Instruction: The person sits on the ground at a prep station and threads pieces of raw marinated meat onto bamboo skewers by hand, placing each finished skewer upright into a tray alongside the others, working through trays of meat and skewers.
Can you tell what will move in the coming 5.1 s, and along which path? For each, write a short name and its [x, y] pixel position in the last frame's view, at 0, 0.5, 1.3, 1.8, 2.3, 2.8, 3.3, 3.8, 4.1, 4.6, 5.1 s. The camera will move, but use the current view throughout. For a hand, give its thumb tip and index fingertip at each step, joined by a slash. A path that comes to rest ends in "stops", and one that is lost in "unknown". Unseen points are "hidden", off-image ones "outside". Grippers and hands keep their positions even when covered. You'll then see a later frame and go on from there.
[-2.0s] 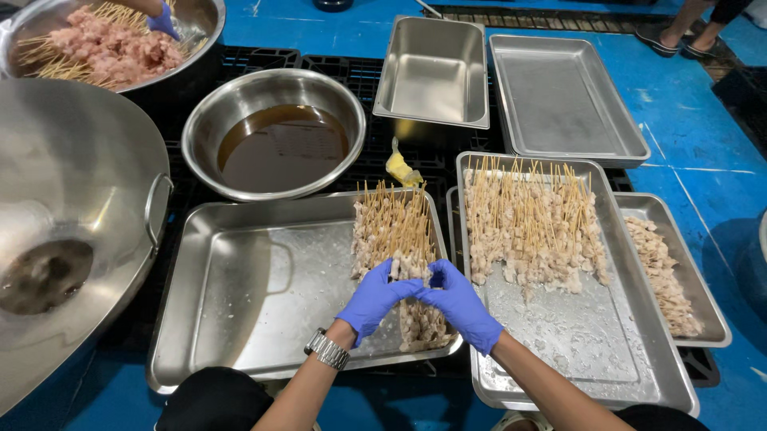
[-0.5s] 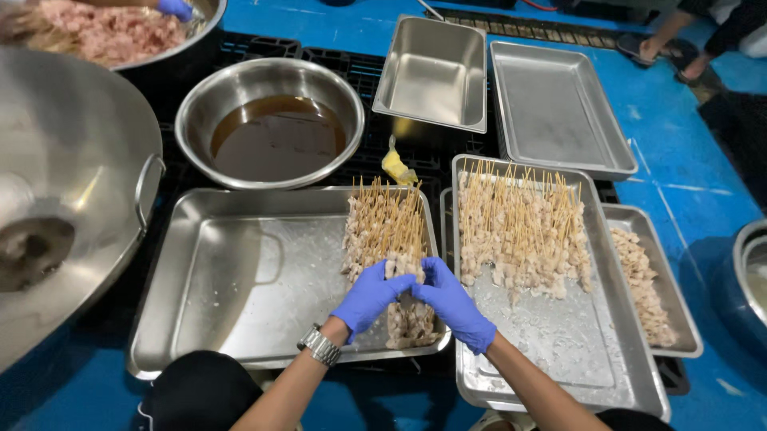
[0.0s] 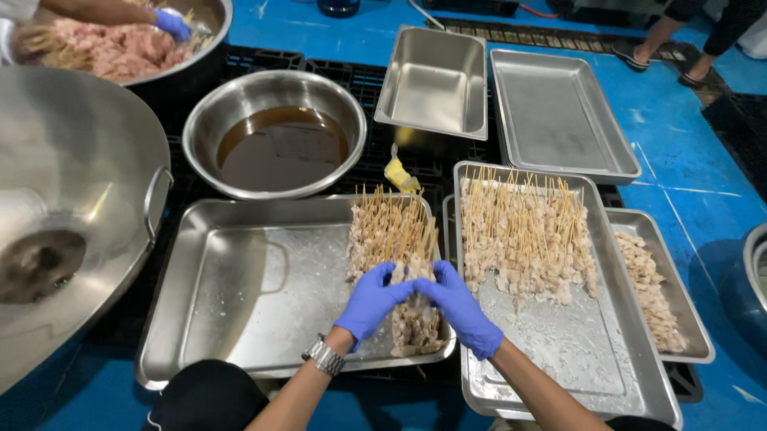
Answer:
bunch of meat skewers: [416, 266] [417, 269] [419, 273] [417, 269] [416, 268] [439, 270] [417, 271] stops
left hand: [413, 284]/[409, 274] [415, 286]/[407, 272] [413, 279]/[411, 277] [407, 277]/[411, 273] [405, 272]/[411, 270] [380, 266]/[385, 283] [394, 268]/[394, 260] [413, 278]/[423, 270] [421, 285]/[419, 270] [422, 289]/[416, 263] [421, 284]/[412, 263]
right hand: [423, 283]/[422, 271] [420, 284]/[415, 265] [420, 288]/[424, 267] [420, 284]/[427, 267] [424, 282]/[422, 268] [443, 268]/[434, 260] [421, 278]/[415, 267] [436, 273]/[426, 260] [439, 269]/[423, 263] [433, 278]/[436, 268] [430, 274]/[427, 266]

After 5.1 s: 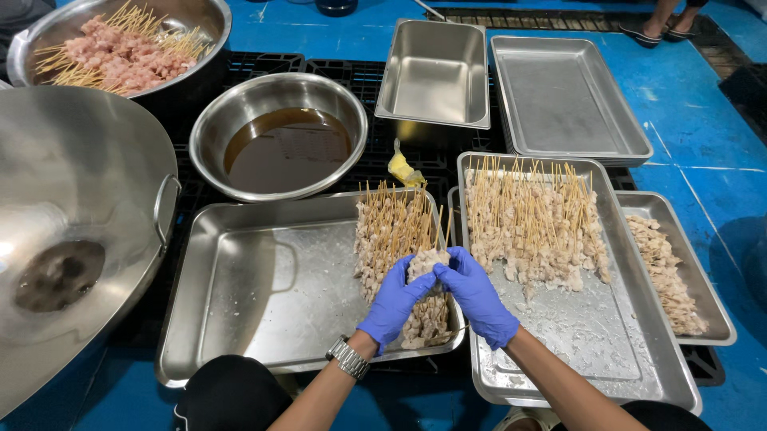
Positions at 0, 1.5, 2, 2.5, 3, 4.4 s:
bunch of meat skewers: [427, 261] [425, 263] [426, 264] [433, 260] [435, 259] [443, 264]
left hand: [429, 276]/[419, 255] [418, 266]/[425, 260] [415, 267]/[420, 251] [424, 273]/[419, 249] stops

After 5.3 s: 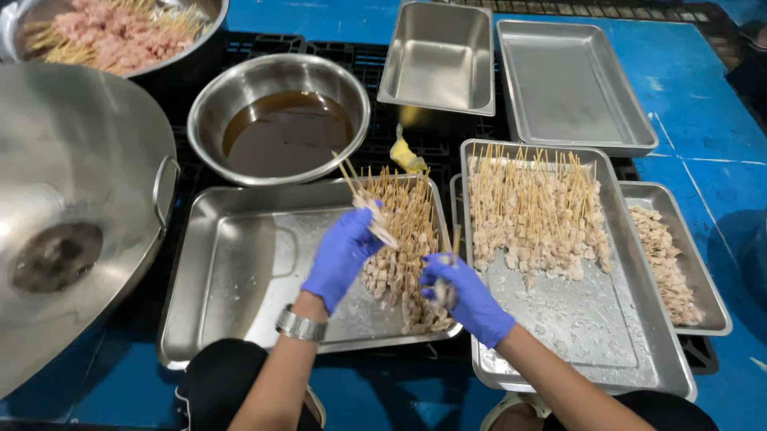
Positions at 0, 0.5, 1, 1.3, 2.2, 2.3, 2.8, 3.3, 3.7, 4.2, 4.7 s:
bunch of meat skewers: [445, 278] [337, 211] [368, 227] [412, 242] [431, 259] [431, 259] [427, 256] [427, 255] [428, 255] [429, 282] [387, 280]
left hand: [363, 212]/[378, 209] [334, 201]/[345, 195] [362, 223]/[372, 214] [398, 238]/[411, 230] [433, 265]/[428, 255] [433, 264]/[428, 256] [420, 250]/[428, 243] [431, 277]/[429, 233] [430, 271]/[428, 234] [385, 258]/[381, 245] [381, 287]/[373, 276]
right hand: [435, 264]/[428, 266] [368, 273]/[396, 250] [395, 241]/[385, 242] [418, 259]/[418, 244] [428, 275]/[431, 263] [429, 275]/[434, 265] [442, 263]/[439, 252] [441, 262]/[436, 248] [449, 261]/[443, 248] [443, 265]/[433, 268] [389, 273]/[400, 266]

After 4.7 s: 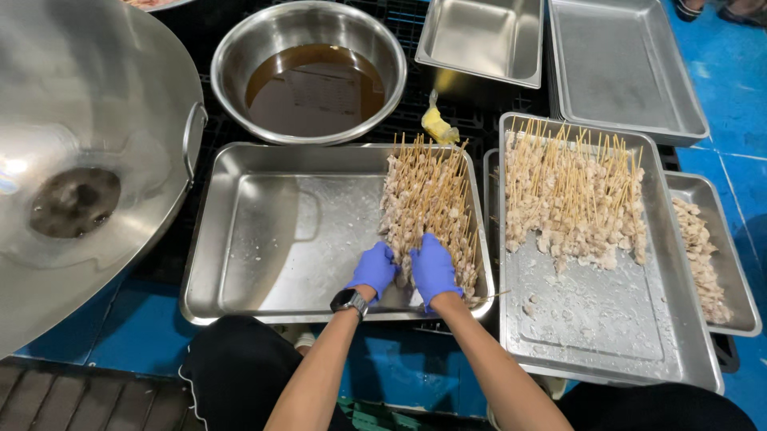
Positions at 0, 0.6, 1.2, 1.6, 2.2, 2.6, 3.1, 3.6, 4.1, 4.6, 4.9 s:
left hand: [401, 260]/[392, 249] [417, 283]/[394, 257] [412, 283]/[390, 257] [412, 276]/[389, 247] [406, 264]/[390, 243] [403, 266]/[389, 242] [389, 262]/[373, 237] [381, 255]/[368, 227] stops
right hand: [411, 247]/[422, 241] [399, 222]/[393, 222] [395, 220]/[393, 220] [392, 230]/[394, 226] [420, 207]/[424, 211] [414, 224]/[424, 228] [587, 238]/[596, 241] [599, 243]/[624, 228] [616, 244]/[629, 245] [594, 231]/[592, 233] [548, 231]/[557, 248]

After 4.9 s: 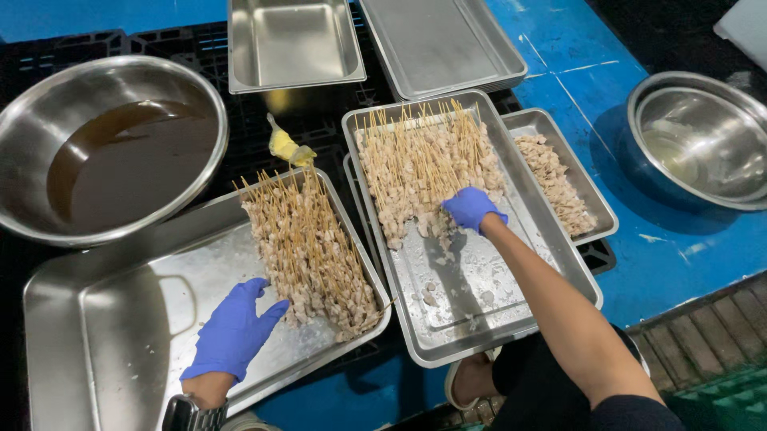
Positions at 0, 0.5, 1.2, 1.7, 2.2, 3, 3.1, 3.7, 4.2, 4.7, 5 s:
right hand: [440, 203]/[455, 215] [428, 224]/[452, 207] [448, 206]/[454, 210] [419, 252]/[419, 254] [393, 213]/[406, 226] [407, 203]/[416, 208] [421, 195]/[433, 194] [446, 182]/[453, 166] [428, 189]/[443, 182] [433, 187]/[445, 183] [434, 192]/[439, 187]

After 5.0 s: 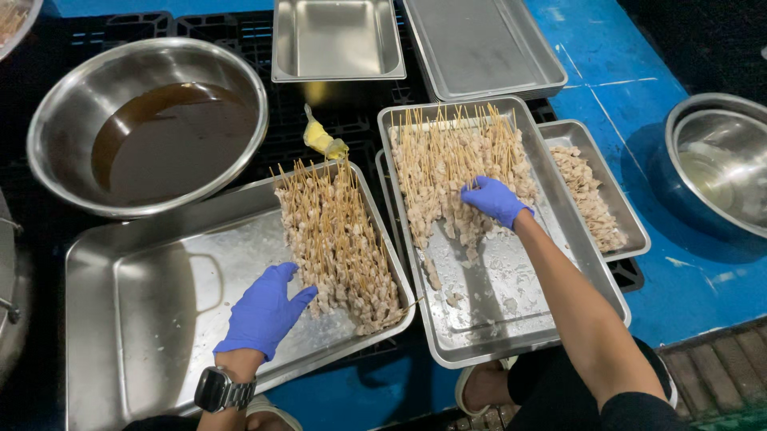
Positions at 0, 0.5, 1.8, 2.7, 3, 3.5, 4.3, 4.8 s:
bunch of meat skewers: [467, 220] [471, 246] [479, 218] [386, 261] [371, 258] [371, 249] [376, 249] [393, 248]
left hand: [312, 290]/[293, 268] [314, 289]/[294, 265] [323, 284]/[306, 260] [391, 290]/[385, 265] [388, 294]/[368, 259] [374, 272]/[368, 259] [365, 265]/[372, 258] [330, 254]/[334, 249]
right hand: [460, 196]/[465, 191] [461, 229]/[465, 229] [499, 201]/[492, 200] [404, 234]/[392, 232] [377, 272]/[376, 267] [382, 268]/[380, 257] [382, 263]/[376, 245] [391, 250]/[388, 241]

